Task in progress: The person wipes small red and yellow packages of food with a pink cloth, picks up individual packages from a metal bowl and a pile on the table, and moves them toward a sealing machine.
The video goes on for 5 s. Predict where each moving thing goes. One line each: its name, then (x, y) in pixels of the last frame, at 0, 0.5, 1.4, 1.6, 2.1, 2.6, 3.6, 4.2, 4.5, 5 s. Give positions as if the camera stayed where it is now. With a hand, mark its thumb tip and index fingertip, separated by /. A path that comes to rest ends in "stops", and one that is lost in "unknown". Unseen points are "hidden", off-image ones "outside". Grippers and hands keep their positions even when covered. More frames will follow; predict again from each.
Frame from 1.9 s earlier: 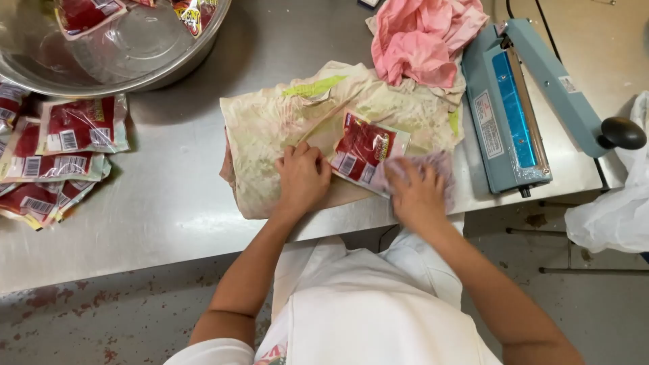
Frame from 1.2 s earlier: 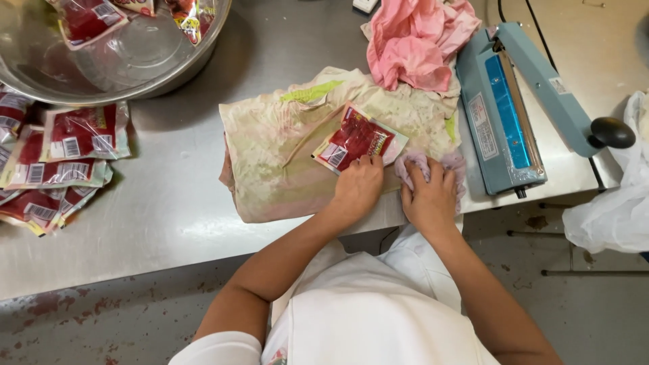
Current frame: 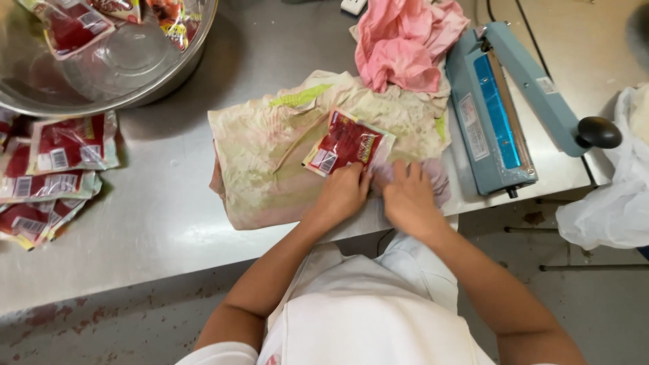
pale purple wiping cloth: (418, 179) (411, 184) (418, 164) (414, 156) (374, 144) (401, 163) (400, 147) (403, 147) (400, 148) (439, 145)
red chicken food packet: (350, 147) (347, 152) (345, 154) (349, 157) (341, 163) (346, 155) (68, 198) stops
red chicken food packet: hidden outside outside outside outside hidden hidden outside (155, 1) (336, 149)
left hand: (367, 176)/(361, 179) (358, 202)/(359, 199) (360, 203)/(362, 202) (319, 170)/(316, 163) (307, 162)/(307, 166) (306, 162)/(308, 166) outside (180, 11)/(177, 6) outside (319, 145)/(339, 130)
right hand: (387, 193)/(391, 193) (383, 190)/(371, 187) (397, 157)/(386, 142) (409, 139)/(407, 114) (331, 140)/(330, 127) (390, 163)/(395, 150) (394, 157)/(396, 137) (392, 160)/(398, 136) (398, 160)/(394, 139) (379, 151)/(373, 134)

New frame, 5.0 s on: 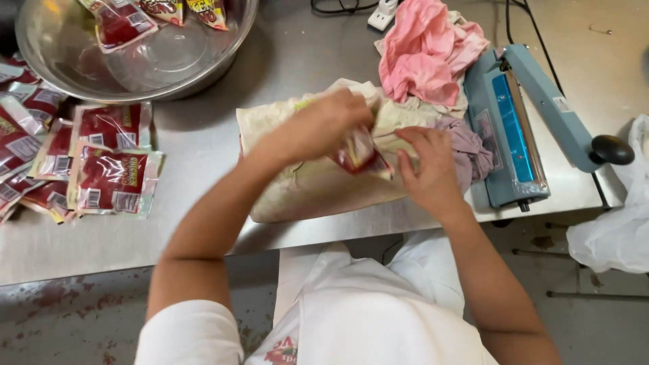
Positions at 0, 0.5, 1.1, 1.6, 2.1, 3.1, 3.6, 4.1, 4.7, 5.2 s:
pale purple wiping cloth: (464, 150) (464, 150) (464, 150) (464, 150) (464, 150) (347, 170) (367, 175) (366, 176) (394, 180) (499, 85)
red chicken food packet: (359, 147) (385, 177) (386, 171) (381, 173) (380, 166) hidden hidden hidden (385, 209) (391, 173)
left hand: (343, 141)/(365, 128) (384, 176)/(386, 155) (351, 153)/(356, 154) (343, 158)/(345, 161) (341, 155)/(342, 157) (350, 157)/(353, 155) (345, 160)/(353, 165) (363, 157)/(364, 171) (362, 166)/(363, 170) (355, 165)/(359, 170)
right hand: (399, 152)/(395, 135) (400, 171)/(398, 172) (429, 168)/(427, 169) (419, 170)/(416, 168) (414, 160)/(420, 173) (342, 197)/(330, 125) (378, 172)/(370, 153) (366, 209)/(354, 138) (430, 168)/(412, 161) (494, 111)/(508, 65)

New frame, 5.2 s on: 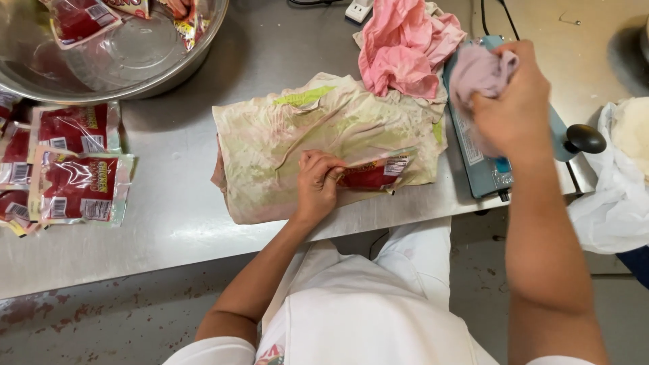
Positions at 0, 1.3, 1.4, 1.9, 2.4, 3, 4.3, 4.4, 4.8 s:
pale purple wiping cloth: (480, 81) (366, 110) stops
red chicken food packet: (376, 170) (483, 142) (476, 126) (472, 118) (466, 121) stops
left hand: (340, 164)/(345, 169) (468, 152)/(457, 135) (462, 135)/(450, 124) (455, 129)/(444, 116) (453, 121)/(447, 119) (453, 126)/(444, 115) (451, 121)/(443, 112) (452, 121)/(444, 112) (463, 122)/(449, 106)
right hand: (475, 107)/(488, 61) (524, 134)/(536, 134) (510, 117)/(521, 117) (559, 122)/(564, 97) (537, 158)/(535, 145) (539, 159)/(537, 150) (542, 157)/(528, 161) (543, 157)/(529, 161) (551, 152)/(537, 156)

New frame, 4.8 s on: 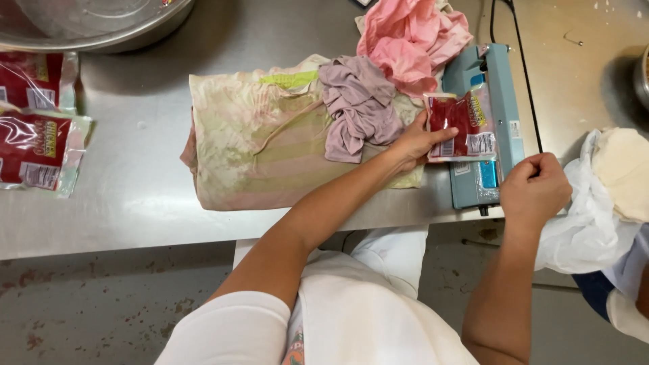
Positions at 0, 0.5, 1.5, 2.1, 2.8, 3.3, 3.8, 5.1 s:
pale purple wiping cloth: (358, 104) (358, 104) (325, 151) (329, 163) (332, 134) (351, 181) (378, 204) (396, 186)
red chicken food packet: (459, 127) (314, 131) (354, 142) (348, 141) (343, 161) (342, 152) (341, 155) (336, 152)
left hand: (456, 131)/(444, 111) (291, 145)/(295, 104) (297, 160)/(288, 150) (294, 152)/(293, 154) (292, 154)/(290, 158) (291, 152)/(291, 158) (304, 160)/(306, 146) (346, 206)/(340, 190)
right hand: (538, 173)/(524, 175) (441, 116)/(432, 101) (319, 156)/(315, 144) (312, 192)/(307, 178) (321, 149)/(313, 133) (351, 202)/(342, 186) (371, 217)/(366, 208) (373, 189)/(367, 176)

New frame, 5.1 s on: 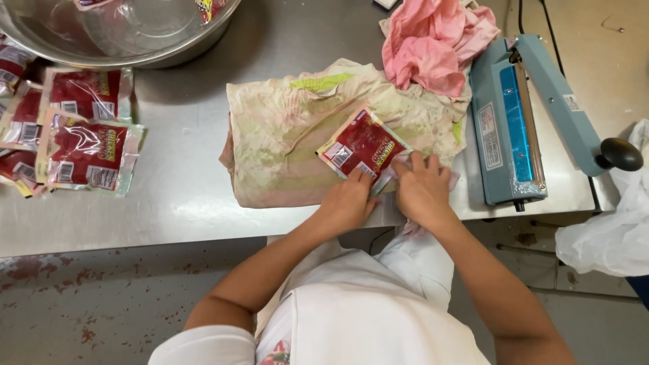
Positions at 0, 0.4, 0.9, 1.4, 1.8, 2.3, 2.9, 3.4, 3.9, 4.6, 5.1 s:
pale purple wiping cloth: (426, 180) (424, 184) (393, 170) (414, 144) (364, 145) (407, 127) (406, 130) (459, 105) (450, 123) stops
red chicken food packet: (364, 150) (364, 151) (362, 150) (365, 145) (381, 153) (357, 157) (84, 135) stops
red chicken food packet: (210, 9) (210, 9) (210, 9) (210, 9) (210, 9) (210, 9) (210, 9) outside (273, 51) (381, 158) (388, 157)
left hand: (375, 200)/(369, 185) (362, 198)/(365, 197) (364, 201)/(363, 202) (372, 194)/(371, 195) (329, 167)/(324, 168) (316, 153)/(318, 159) (85, 25)/(87, 13) outside unknown
right hand: (402, 184)/(396, 172) (402, 183)/(395, 165) (376, 197)/(357, 176) (408, 136)/(396, 119) (343, 180)/(334, 164) (403, 149)/(395, 131) (399, 151)/(395, 136) (445, 124)/(445, 104) (402, 122)/(394, 104) (391, 159)/(395, 159) (423, 157)/(428, 161)

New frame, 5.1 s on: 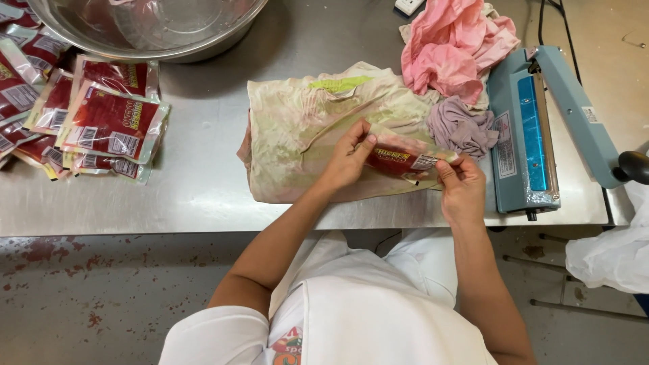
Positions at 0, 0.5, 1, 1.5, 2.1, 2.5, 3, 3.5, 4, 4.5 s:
pale purple wiping cloth: (461, 127) (461, 127) (461, 127) (457, 125) (541, 112) (448, 170) (475, 139) (359, 159) (392, 165) (490, 172)
red chicken food packet: (403, 159) (399, 163) (397, 155) (394, 157) (393, 155) (395, 154) (391, 153) (398, 180) (405, 183) (399, 161)
left hand: (373, 136)/(377, 138) (363, 146)/(365, 149) (359, 139)/(360, 142) (359, 147)/(362, 148) (365, 136)/(365, 137) (364, 132)/(361, 135) (364, 135)/(362, 136) (366, 149)/(361, 146) (372, 151)/(367, 159) (366, 143)/(366, 142)
right hand: (438, 160)/(443, 165) (433, 164)/(436, 166) (437, 149)/(430, 152) (474, 132)/(492, 122) (613, 87)/(607, 80) (437, 163)/(451, 126) (508, 143)/(520, 134) (366, 174)/(357, 137) (421, 165)/(426, 158) (487, 172)/(504, 140)

